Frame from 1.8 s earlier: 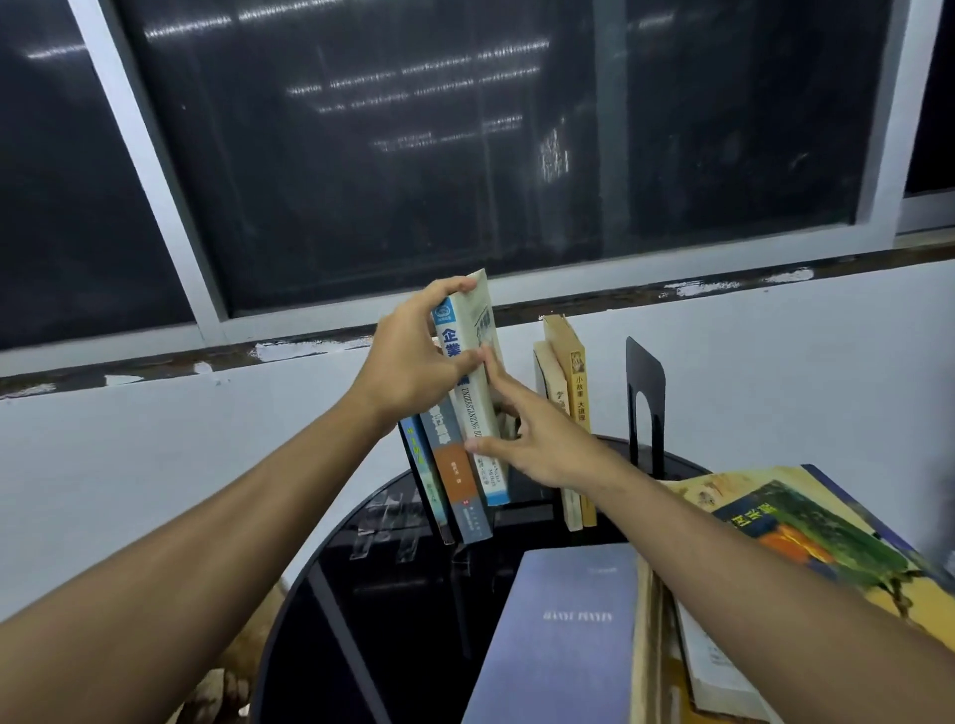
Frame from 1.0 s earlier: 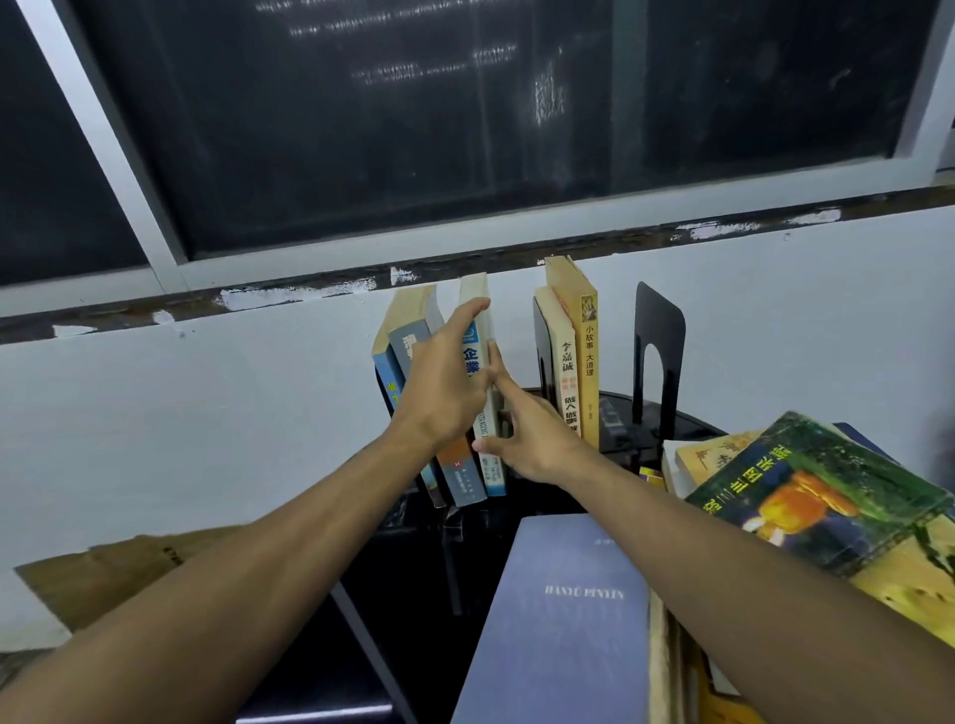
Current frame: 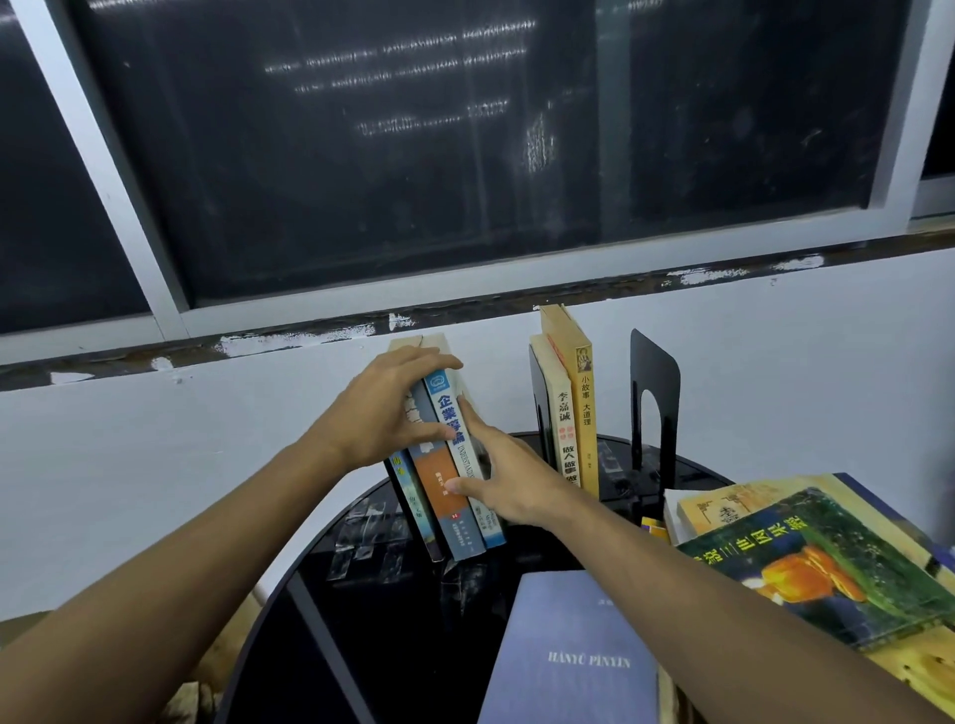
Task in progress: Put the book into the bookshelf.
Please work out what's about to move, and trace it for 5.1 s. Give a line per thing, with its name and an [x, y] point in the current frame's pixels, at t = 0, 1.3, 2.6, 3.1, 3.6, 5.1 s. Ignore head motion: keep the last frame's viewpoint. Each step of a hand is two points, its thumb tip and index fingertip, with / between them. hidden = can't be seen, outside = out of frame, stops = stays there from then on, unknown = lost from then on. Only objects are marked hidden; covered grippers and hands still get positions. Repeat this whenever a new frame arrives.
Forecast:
white paperback with blue title: [464, 448] [486, 525] stops
thick lavender Hanyu Pinyin dictionary: [579, 664] [579, 664] [522, 705] [452, 573] [444, 428] [482, 395]
left hand: [455, 433]/[458, 362] [616, 622]/[603, 528] [532, 592]/[505, 542] [402, 487]/[400, 399] [439, 362]/[410, 278] [486, 405]/[479, 290]
right hand: [448, 484]/[460, 391] [647, 700]/[615, 552] outside outside/[528, 652] [478, 590]/[495, 435] [453, 458]/[495, 395]

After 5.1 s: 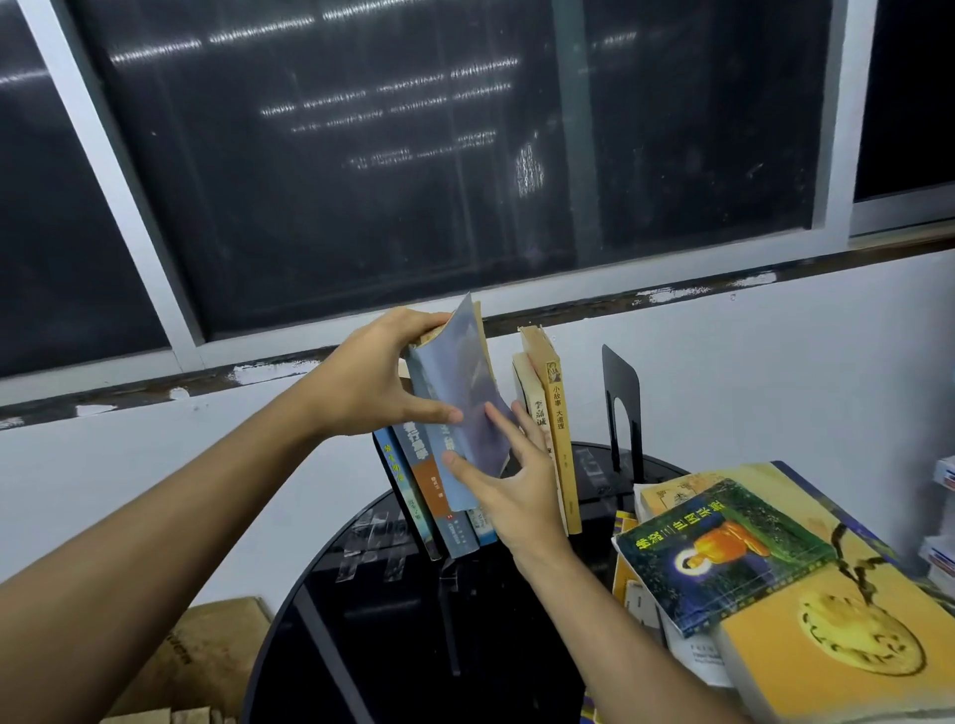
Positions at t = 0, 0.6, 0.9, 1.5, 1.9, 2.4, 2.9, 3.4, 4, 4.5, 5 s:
thick lavender Hanyu Pinyin dictionary: [463, 403] [476, 442] [483, 459] [487, 466] [487, 465] [488, 456] [491, 483] stops
small green book with Buddha cover: [724, 551] [724, 551] [724, 551] [724, 551] [724, 551] [724, 551] [724, 551] [724, 551] [720, 560] [695, 545] [530, 432]
left hand: [467, 412]/[460, 318] [458, 430]/[458, 385] [465, 443]/[464, 393] [479, 449]/[488, 390] [478, 431]/[483, 383] [476, 445]/[478, 390] [513, 461]/[504, 396] [648, 519]/[618, 444] [702, 626]/[661, 510] [671, 604]/[641, 491] [515, 452]/[508, 363]
right hand: [444, 460]/[479, 406] [467, 477]/[496, 435] [479, 490]/[505, 451] [492, 505]/[516, 463] [493, 493]/[513, 455] [490, 503]/[522, 473] [515, 503]/[537, 450] [705, 522]/[701, 454] [749, 594]/[717, 533] [715, 573]/[693, 520] [544, 465]/[542, 428]

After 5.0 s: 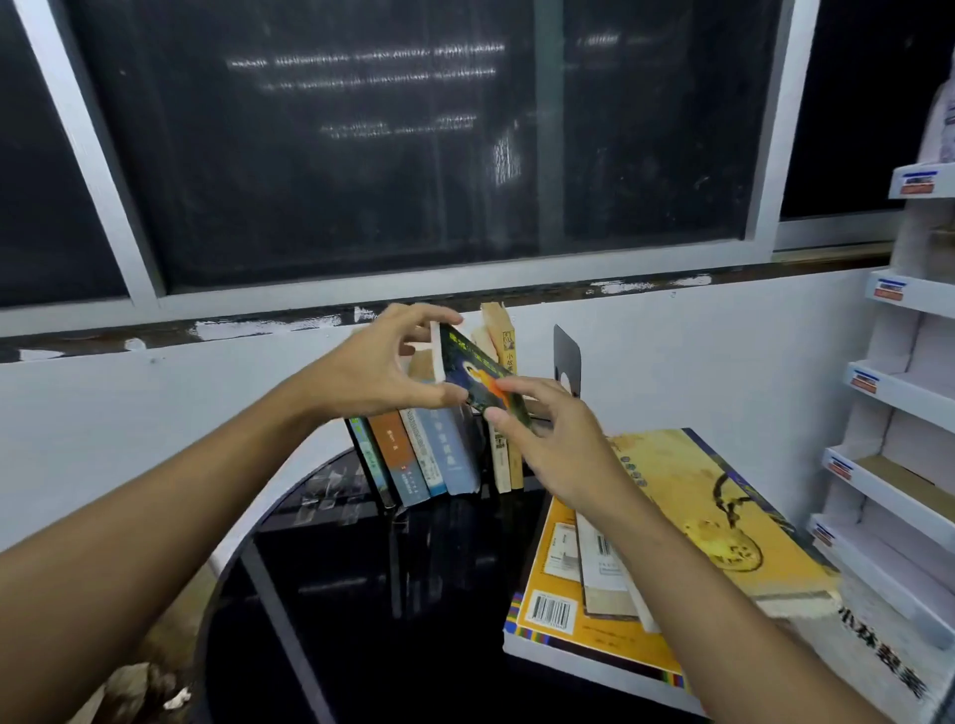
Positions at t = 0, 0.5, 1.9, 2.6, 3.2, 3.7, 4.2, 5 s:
small green book with Buddha cover: [480, 379] [444, 375] [471, 436] [469, 446] [476, 442] [483, 438] stops
yellow book with pendant picture and purple spine: [709, 519] [709, 519] [709, 519] [709, 519] [709, 519] [709, 519] [696, 519] [668, 502]
left hand: [467, 393]/[467, 323] [438, 374]/[443, 319] [466, 432]/[466, 411] [458, 429]/[468, 414] [522, 417]/[530, 389] [646, 476]/[618, 427] [675, 496]/[614, 443] [638, 471]/[600, 415]
right hand: [491, 411]/[492, 383] [446, 401]/[449, 383] [462, 472]/[465, 440] [467, 488]/[475, 451] [517, 460]/[520, 416] [689, 488]/[698, 448] [732, 497]/[726, 470] [713, 468]/[717, 431]

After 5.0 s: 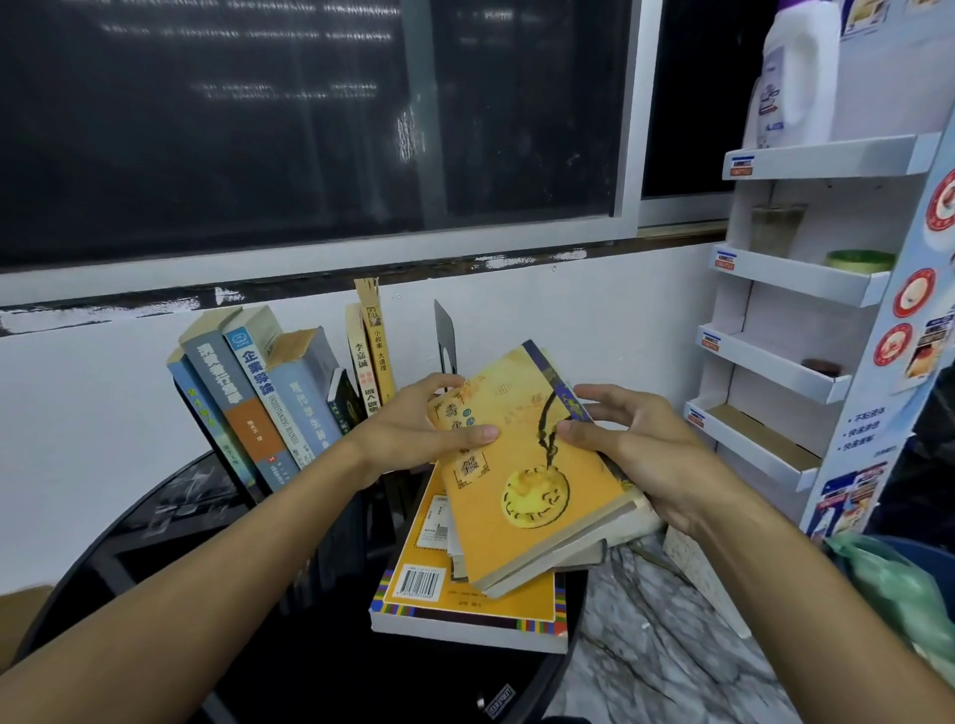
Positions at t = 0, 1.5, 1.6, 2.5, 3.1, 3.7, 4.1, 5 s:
yellow book with pendant picture and purple spine: [522, 463] [493, 434] [476, 407] [404, 286] [373, 263] [388, 309] [386, 317] [386, 370]
left hand: [495, 437]/[468, 386] [465, 340]/[450, 329] [458, 300]/[442, 303] [458, 204]/[425, 203] [390, 224]/[384, 202] [397, 285]/[388, 251] [388, 324]/[383, 278] [393, 368]/[385, 326]
right hand: [559, 427]/[566, 392] [529, 394]/[533, 367] [515, 384]/[515, 355] [419, 343]/[448, 285] [356, 340]/[384, 247] [367, 370]/[391, 280] [373, 379]/[393, 288] [393, 414]/[391, 337]

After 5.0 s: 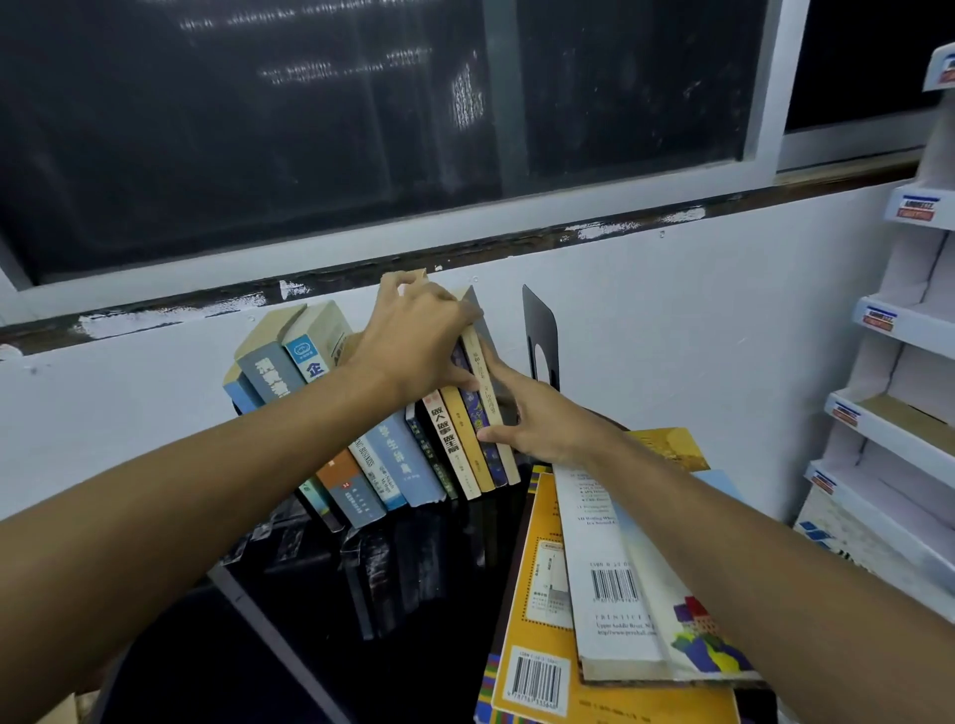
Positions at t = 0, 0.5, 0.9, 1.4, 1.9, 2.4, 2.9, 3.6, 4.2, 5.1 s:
yellow book with pendant picture and purple spine: [485, 396] [487, 392] [483, 393] [491, 376] stops
small pale blue book with colorful houses: [689, 582] [689, 582] [689, 582] [689, 582] [689, 582] [707, 560] [704, 559] [663, 500] [439, 415] [372, 349]
left hand: [483, 378]/[471, 324] [482, 388]/[487, 296] [481, 382]/[476, 311] [542, 376]/[535, 321] [653, 524]/[617, 439] [667, 561]/[604, 469] [671, 567]/[610, 466] [627, 497]/[591, 405] [445, 289]/[444, 285] [357, 307]/[350, 248]
right hand: [483, 432]/[478, 336] [492, 447]/[496, 342] [496, 447]/[484, 349] [533, 460]/[525, 376] [685, 533]/[670, 465] [711, 546]/[717, 485] [716, 535]/[725, 464] [676, 446]/[672, 405] [434, 393]/[424, 321] [375, 402]/[369, 314]

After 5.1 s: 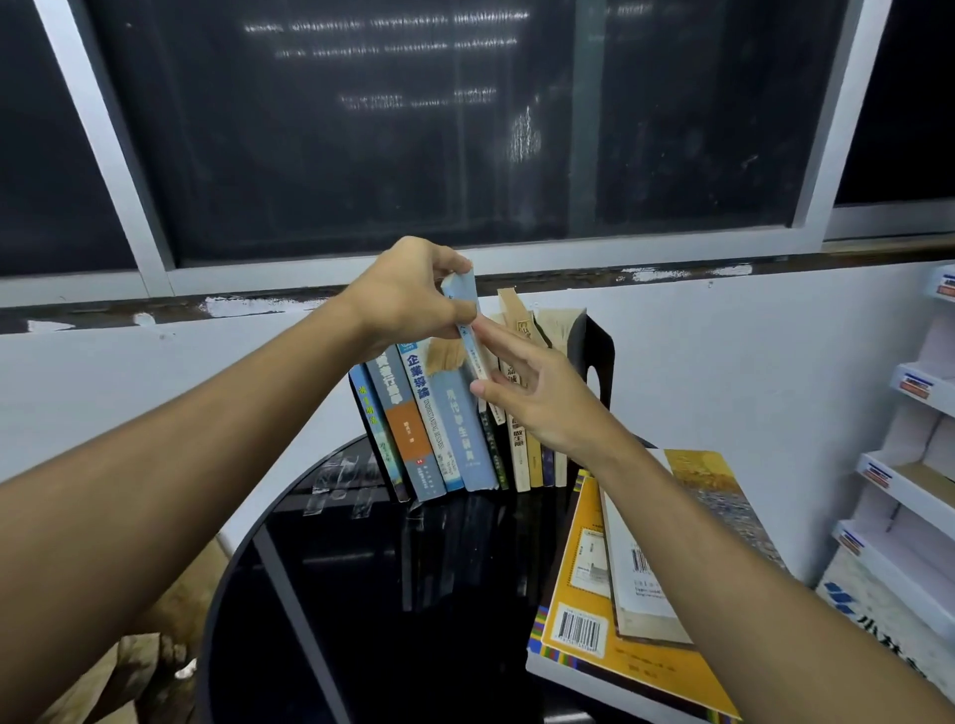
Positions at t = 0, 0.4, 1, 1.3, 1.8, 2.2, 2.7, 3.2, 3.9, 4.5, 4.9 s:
small pale blue book with colorful houses: [476, 346] [482, 362] [496, 411] [501, 426] [503, 432] [504, 424] stops
left hand: [474, 312]/[469, 267] [490, 349]/[481, 290] [505, 402]/[501, 375] [505, 419]/[496, 390] [500, 412]/[497, 370] [493, 423]/[485, 381] [493, 416]/[487, 385] [496, 419]/[491, 383] [524, 419]/[519, 383] [652, 495]/[622, 420] [677, 510]/[642, 443]
right hand: [474, 387]/[476, 319] [480, 409]/[487, 344] [493, 443]/[508, 442] [499, 445]/[516, 444] [500, 432]/[530, 426] [494, 427]/[547, 364] [501, 436]/[532, 342] [505, 445]/[532, 345] [550, 462]/[560, 379] [683, 501]/[683, 432] [728, 521]/[734, 466]

